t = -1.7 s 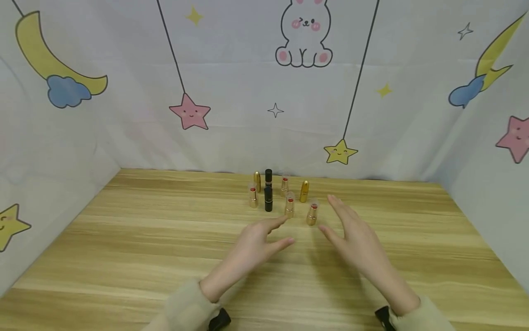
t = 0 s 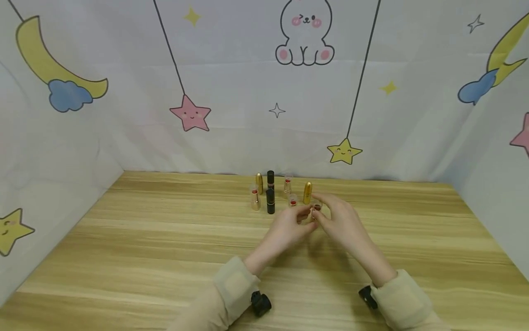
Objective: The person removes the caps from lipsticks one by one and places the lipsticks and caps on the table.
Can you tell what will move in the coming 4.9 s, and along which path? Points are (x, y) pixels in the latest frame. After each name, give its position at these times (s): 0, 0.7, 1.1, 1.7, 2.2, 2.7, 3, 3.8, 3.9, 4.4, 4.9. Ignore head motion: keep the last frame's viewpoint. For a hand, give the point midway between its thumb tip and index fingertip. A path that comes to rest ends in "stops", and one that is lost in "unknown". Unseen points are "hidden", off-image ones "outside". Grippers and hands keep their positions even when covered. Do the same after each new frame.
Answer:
gold lipstick with red tip: (314, 216) (316, 218) (316, 218) (317, 220) (319, 221) (321, 221) (321, 222) (308, 225) (305, 225) (284, 224) (262, 220)
clear plastic lipstick cap: (317, 208) (318, 210) (318, 209) (319, 210) (321, 210) (323, 207) (323, 206) (322, 208) (321, 209) (304, 221) (285, 221)
left hand: (310, 212) (312, 219) (312, 220) (312, 222) (315, 225) (318, 224) (317, 225) (306, 229) (303, 229) (283, 227) (264, 223)
right hand: (307, 202) (309, 204) (309, 205) (310, 208) (315, 207) (318, 202) (319, 201) (320, 201) (318, 204) (299, 217) (279, 222)

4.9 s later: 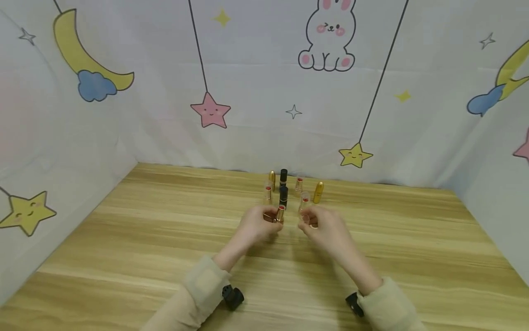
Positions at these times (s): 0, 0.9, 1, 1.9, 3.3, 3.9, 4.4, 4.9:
gold lipstick with red tip: (279, 215) (249, 204) (245, 205) (225, 203) stops
clear plastic lipstick cap: (301, 217) (269, 213) (266, 212) (241, 206) (234, 203) stops
left hand: (278, 219) (249, 208) (245, 208) (226, 206) (222, 204) (222, 205) (221, 203) (217, 197)
right hand: (294, 218) (263, 214) (260, 215) (236, 208) (229, 202) (229, 201) (230, 200) (231, 196)

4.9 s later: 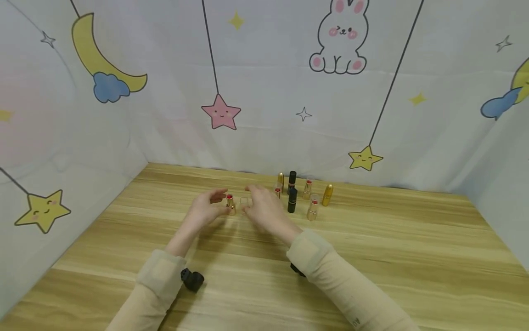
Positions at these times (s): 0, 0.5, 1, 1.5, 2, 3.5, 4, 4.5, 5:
left hand: (226, 198) (226, 190) (238, 186) (252, 184) (278, 191) (305, 209) (309, 211) (309, 215) (309, 217)
right hand: (240, 197) (247, 196) (261, 193) (282, 188) (298, 190) (305, 196) (305, 198) stops

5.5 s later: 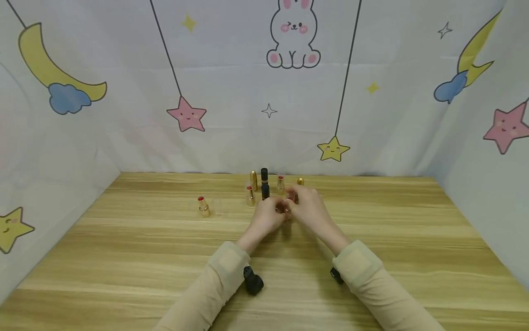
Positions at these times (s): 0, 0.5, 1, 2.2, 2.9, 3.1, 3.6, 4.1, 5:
gold lipstick with red tip: (287, 210) (288, 207) (287, 207) (276, 213) (262, 215) (258, 217) (246, 219) (228, 217) (204, 214)
clear plastic lipstick cap: (289, 200) (290, 198) (289, 198) (279, 202) (264, 201) (262, 200) (259, 198) (248, 199) (221, 210)
left hand: (285, 211) (283, 209) (285, 208) (273, 216) (260, 219) (255, 221) (243, 224) (226, 221) (200, 218)
right hand: (281, 195) (284, 192) (283, 190) (272, 195) (258, 198) (254, 197) (251, 194) (241, 200) (214, 210)

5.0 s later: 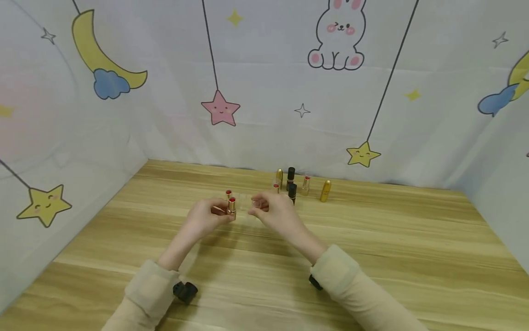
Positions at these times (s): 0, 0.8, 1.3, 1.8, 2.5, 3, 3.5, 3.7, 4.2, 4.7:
gold lipstick with red tip: (232, 208) (223, 211) (222, 213) (223, 212) (221, 212) (220, 212) (221, 212) (221, 212) stops
clear plastic lipstick cap: (252, 206) (240, 211) stops
left hand: (229, 212) (223, 214) (223, 216) (223, 216) (221, 216) (221, 215) (218, 213) (217, 210) (217, 206) (217, 196)
right hand: (245, 205) (233, 210) (231, 211) (231, 210) (228, 211) (228, 212) (230, 209) (232, 204) (239, 198) (250, 194)

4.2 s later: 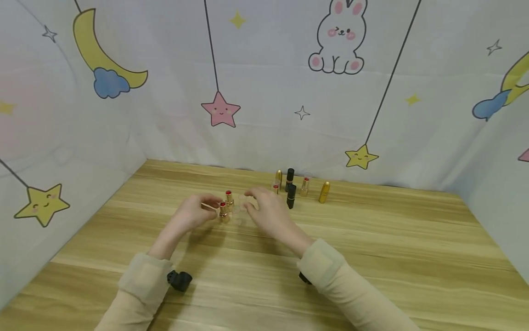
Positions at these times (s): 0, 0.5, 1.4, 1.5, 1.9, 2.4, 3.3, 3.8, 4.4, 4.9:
left hand: (217, 207) (218, 197) (240, 193) (244, 193) (264, 197) (280, 200) (286, 201) (289, 203) stops
right hand: (240, 198) (251, 194) (273, 189) (277, 187) (283, 185) (285, 186) (285, 187) (285, 191) stops

